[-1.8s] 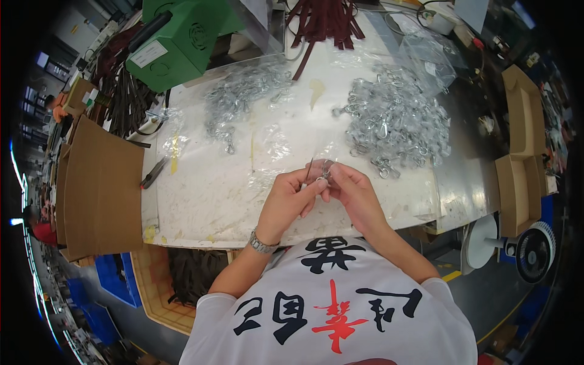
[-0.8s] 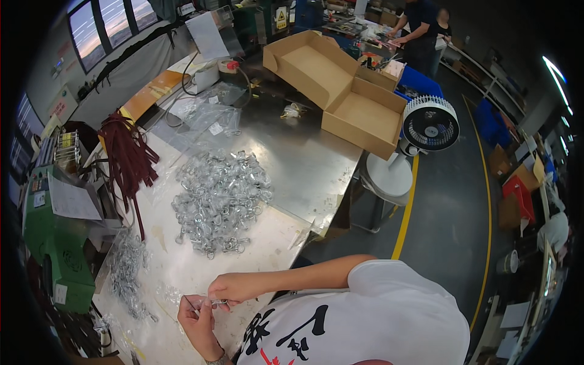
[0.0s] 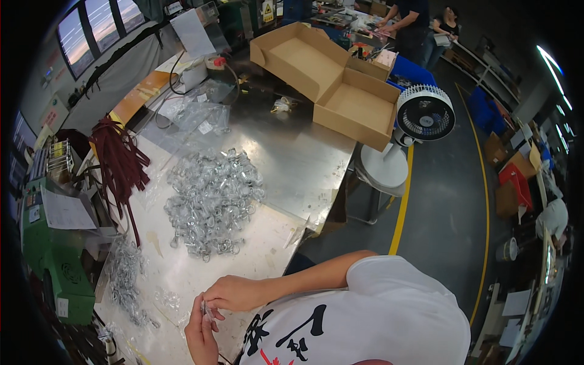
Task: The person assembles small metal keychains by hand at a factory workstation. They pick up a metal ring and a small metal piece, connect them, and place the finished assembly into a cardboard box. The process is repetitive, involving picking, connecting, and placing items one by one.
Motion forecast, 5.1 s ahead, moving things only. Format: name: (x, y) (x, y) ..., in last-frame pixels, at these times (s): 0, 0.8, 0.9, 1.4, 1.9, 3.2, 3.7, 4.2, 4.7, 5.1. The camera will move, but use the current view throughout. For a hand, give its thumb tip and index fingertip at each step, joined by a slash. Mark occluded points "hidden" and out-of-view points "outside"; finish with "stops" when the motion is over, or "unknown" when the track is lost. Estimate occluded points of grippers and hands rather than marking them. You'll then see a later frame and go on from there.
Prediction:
thin metal pick tool: (203, 308) (196, 294) (195, 292) (173, 311) (157, 324) (185, 305) (172, 309) (180, 309) (198, 307) (202, 306)
metal snap hook in plastic sleeve: (209, 311) (196, 292) (192, 269) hidden hidden hidden hidden hidden hidden hidden
metal snap hook in plastic sleeve: hidden hidden hidden hidden (150, 320) (205, 299) (209, 297) (206, 293) stops
left hand: (206, 315)/(202, 295) (200, 304)/(195, 290) (199, 304)/(196, 291) (150, 322)/(143, 321) (161, 330)/(154, 328) (198, 304)/(206, 306) (186, 300)/(193, 303) (191, 301)/(194, 302) (208, 302)/(214, 297) (211, 302)/(221, 296)
right hand: (211, 305)/(219, 307) (203, 289)/(210, 292) (200, 270)/(202, 273) (203, 346)/outside (297, 312)/outside (211, 300)/(215, 300) (212, 297)/(215, 299) (203, 292)/(203, 296) (193, 280)/(193, 293) (192, 278)/(190, 287)

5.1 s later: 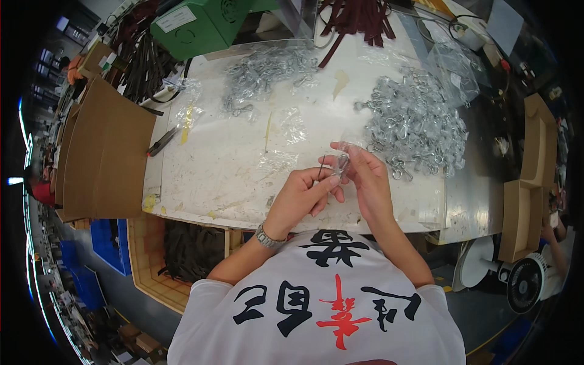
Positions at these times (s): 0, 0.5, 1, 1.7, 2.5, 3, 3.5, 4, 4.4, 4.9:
thin metal pick tool: (320, 170) (314, 171) (311, 163) (308, 166) (334, 164) (249, 112) (285, 133) (299, 143) (307, 146) (313, 156)
metal snap hook in plastic sleeve: (340, 165) (333, 171) (331, 188) (326, 182) (333, 171) hidden hidden hidden hidden hidden
metal snap hook in plastic sleeve: hidden hidden hidden hidden hidden hidden (306, 144) (326, 158) (334, 159) (327, 165)
left hand: (335, 178)/(344, 184) (333, 182)/(335, 191) (329, 178)/(326, 180) (314, 179)/(322, 167) (323, 177)/(333, 163) (240, 116)/(236, 113) (296, 143)/(292, 142) (315, 152)/(316, 156) (319, 154)/(316, 160) (316, 160)/(313, 161)
right hand: (355, 147)/(334, 147) (341, 167)/(321, 170) (334, 179)/(323, 196) (337, 183)/(327, 195) (338, 177)/(333, 178) (369, 162)/(370, 136) (327, 160)/(324, 147) (331, 168)/(331, 160) (338, 169)/(338, 155) (334, 168)/(326, 168)

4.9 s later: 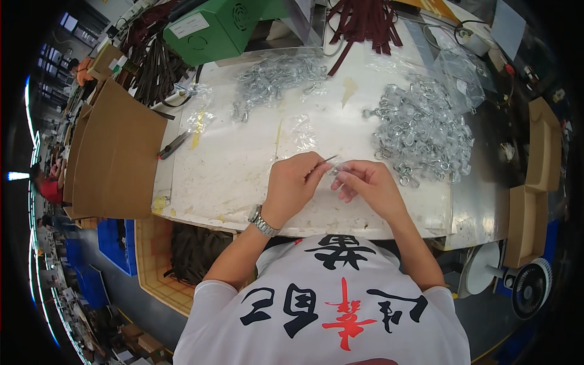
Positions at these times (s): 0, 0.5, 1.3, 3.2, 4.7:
thin metal pick tool: (322, 162) (311, 149) (323, 175) (317, 165) (327, 192)
metal snap hook in plastic sleeve: (336, 172) (340, 183) (339, 168) (339, 180) (344, 200)
left hand: (325, 166)/(322, 167) (322, 158)/(323, 159) (336, 180)/(341, 177) (330, 174)/(337, 172) (341, 203)/(341, 202)
right hand: (342, 175)/(335, 174) (338, 178)/(332, 182) (356, 145)/(331, 148) (339, 176)/(335, 155) (354, 197)/(346, 207)

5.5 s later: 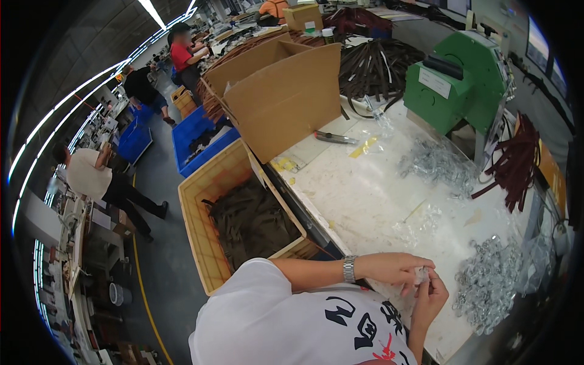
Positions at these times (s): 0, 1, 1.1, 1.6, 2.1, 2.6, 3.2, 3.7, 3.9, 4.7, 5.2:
thin metal pick tool: hidden (412, 177) (409, 175) (396, 164) (396, 163) (397, 163) (418, 252) (415, 234) (415, 231) (419, 249) (415, 241)
metal snap hook: hidden hidden hidden hidden (397, 186) (398, 173) (420, 266) (429, 256) (427, 256) (429, 268) (433, 258)
small clear plastic bag: hidden hidden hidden hidden hidden hidden hidden (426, 255) (425, 255) (435, 261) (440, 260)
left hand: (411, 278)/(433, 267) (412, 183)/(416, 173) (411, 186)/(415, 177) (394, 189)/(400, 178) (386, 184)/(393, 177) (390, 177)/(391, 172) (418, 261)/(415, 261) (425, 242)/(423, 247) (426, 241)/(422, 248) (423, 266)/(426, 268) (424, 257)/(427, 256)
right hand: (425, 277)/(425, 267) (484, 280)/(502, 266) (470, 280)/(488, 267) (414, 276)/(418, 266) (410, 273)/(413, 265) (412, 275)/(413, 264) (428, 268)/(422, 269) (435, 265)/(433, 260) (436, 262)/(431, 261) (448, 262)/(442, 260) (448, 261)/(435, 257)

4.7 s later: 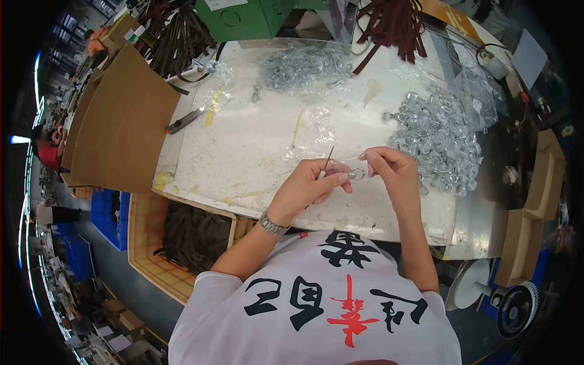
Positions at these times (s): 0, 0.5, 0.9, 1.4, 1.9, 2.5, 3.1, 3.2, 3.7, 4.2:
thin metal pick tool: (327, 162) (316, 158) (318, 157) (302, 161) (314, 166) (309, 163) (321, 162) (315, 163) hidden hidden
metal snap hook: (352, 173) (348, 161) (337, 156) (326, 164) (339, 162) (335, 189) (335, 173) (334, 178) stops
small clear plastic bag: (354, 162) (358, 158) (360, 157) (356, 160) (357, 154) (335, 180) (333, 171) (331, 175) stops
left hand: (344, 176)/(349, 174) (337, 167)/(342, 163) (336, 165)/(338, 168) (327, 163)/(333, 161) (334, 167)/(334, 149) (328, 173)/(335, 167) (337, 171)/(337, 172) (333, 172)/(336, 172) (325, 177)/(338, 163) (325, 185)/(338, 166)
right hand: (369, 155)/(362, 156) (367, 154)/(351, 158) (367, 156)/(352, 158) (370, 156)/(357, 157) (362, 158)/(348, 159) (338, 185)/(335, 161) (339, 182)/(337, 183) (340, 182)/(337, 187) (342, 182)/(336, 187) (336, 179)/(330, 188)

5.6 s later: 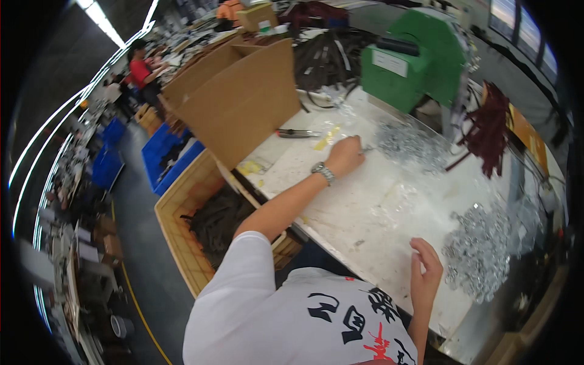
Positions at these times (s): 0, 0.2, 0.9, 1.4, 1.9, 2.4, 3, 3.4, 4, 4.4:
thin metal pick tool: hidden hidden (399, 233) (389, 218) (396, 225) (391, 223) (395, 224) (397, 236) (383, 220) (385, 224)
metal snap hook: (367, 149) (389, 188) (408, 249) (408, 246) (409, 242) (412, 239) (408, 241) (411, 245) (397, 231) (403, 237)
small clear plastic bag: hidden hidden hidden (403, 244) (406, 242) (409, 239) (404, 241) (412, 244) (421, 240) (414, 241)
left hand: (360, 155)/(356, 149) (383, 191)/(379, 187) (398, 245)/(395, 244) (402, 228)/(400, 232) (402, 236)/(401, 242) (403, 235)/(400, 240) (401, 234)/(404, 243) (404, 250)/(406, 254) (393, 235)/(396, 234) (397, 234)/(401, 232)
right hand: (417, 254)/(416, 242) (417, 243)/(415, 234) (409, 253)/(408, 247) (414, 252)/(408, 249) (421, 243)/(415, 244) (418, 244)/(415, 241) (419, 243)/(416, 242) (425, 241)/(419, 237) (432, 238)/(417, 238) (426, 238)/(412, 238)

